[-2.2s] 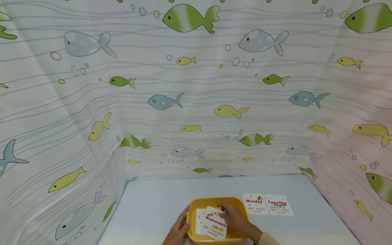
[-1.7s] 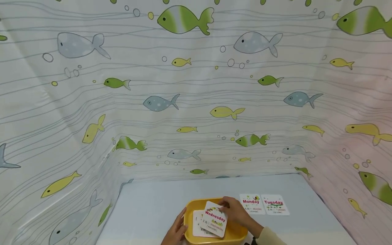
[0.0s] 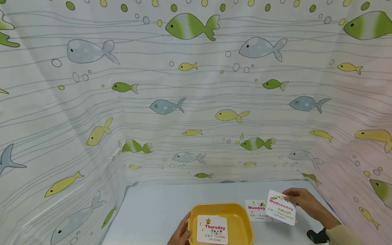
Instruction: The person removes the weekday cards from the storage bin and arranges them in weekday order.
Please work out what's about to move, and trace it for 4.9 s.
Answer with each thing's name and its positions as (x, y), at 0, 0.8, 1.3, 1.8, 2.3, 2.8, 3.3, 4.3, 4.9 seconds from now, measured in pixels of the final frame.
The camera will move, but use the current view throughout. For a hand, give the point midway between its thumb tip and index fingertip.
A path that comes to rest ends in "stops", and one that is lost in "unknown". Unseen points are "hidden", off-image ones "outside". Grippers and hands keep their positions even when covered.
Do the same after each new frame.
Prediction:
Wednesday card: (281, 208) (304, 214) (309, 212) (307, 211) (306, 209) (301, 209) (301, 209) (300, 211) (305, 213)
right hand: (281, 197) (300, 200) (306, 201) (304, 202) (302, 199) (302, 206) (301, 209) (298, 210) (271, 199)

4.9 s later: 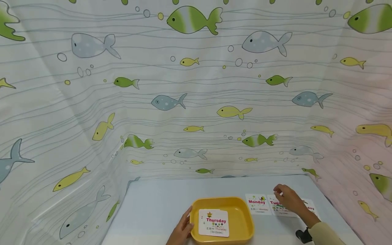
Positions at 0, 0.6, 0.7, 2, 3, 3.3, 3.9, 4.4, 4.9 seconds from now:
right hand: (272, 194) (249, 198) (244, 199) (222, 213) (217, 218) (216, 220) stops

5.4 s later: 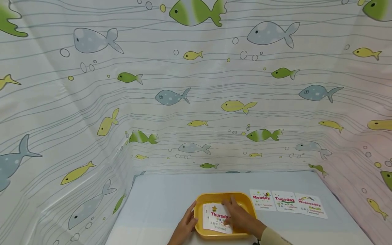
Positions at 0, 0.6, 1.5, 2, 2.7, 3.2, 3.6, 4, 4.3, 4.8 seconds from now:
Thursday card: (219, 218) (219, 218) (222, 213) (229, 210) (242, 208) (255, 207) (267, 208) (273, 211) (277, 214) (276, 220)
right hand: (218, 216) (217, 214) (221, 205) (228, 202) (241, 198) (254, 198) (266, 201) (272, 203) (277, 207) (276, 211)

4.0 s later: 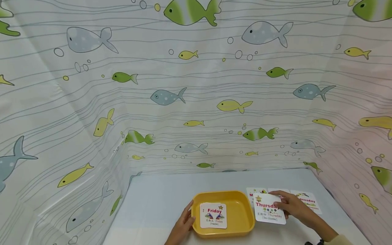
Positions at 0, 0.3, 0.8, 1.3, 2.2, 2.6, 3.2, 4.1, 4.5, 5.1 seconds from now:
Thursday card: (269, 208) (273, 212) (272, 217) (269, 222) (268, 225) stops
right hand: (269, 201) (274, 204) (272, 209) (269, 215) (267, 218) stops

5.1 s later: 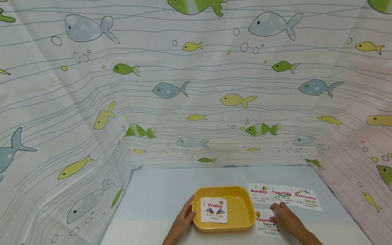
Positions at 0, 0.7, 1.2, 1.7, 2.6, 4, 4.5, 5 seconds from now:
right hand: (267, 217) (267, 218) (267, 218) (266, 217) (253, 198) (227, 201) (223, 202) (220, 203)

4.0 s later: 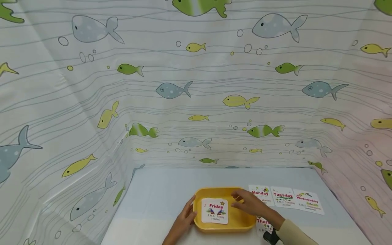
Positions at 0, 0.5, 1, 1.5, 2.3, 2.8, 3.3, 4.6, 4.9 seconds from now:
right hand: (228, 202) (224, 203) (221, 204) (219, 204) (217, 210) (218, 209) (217, 208) stops

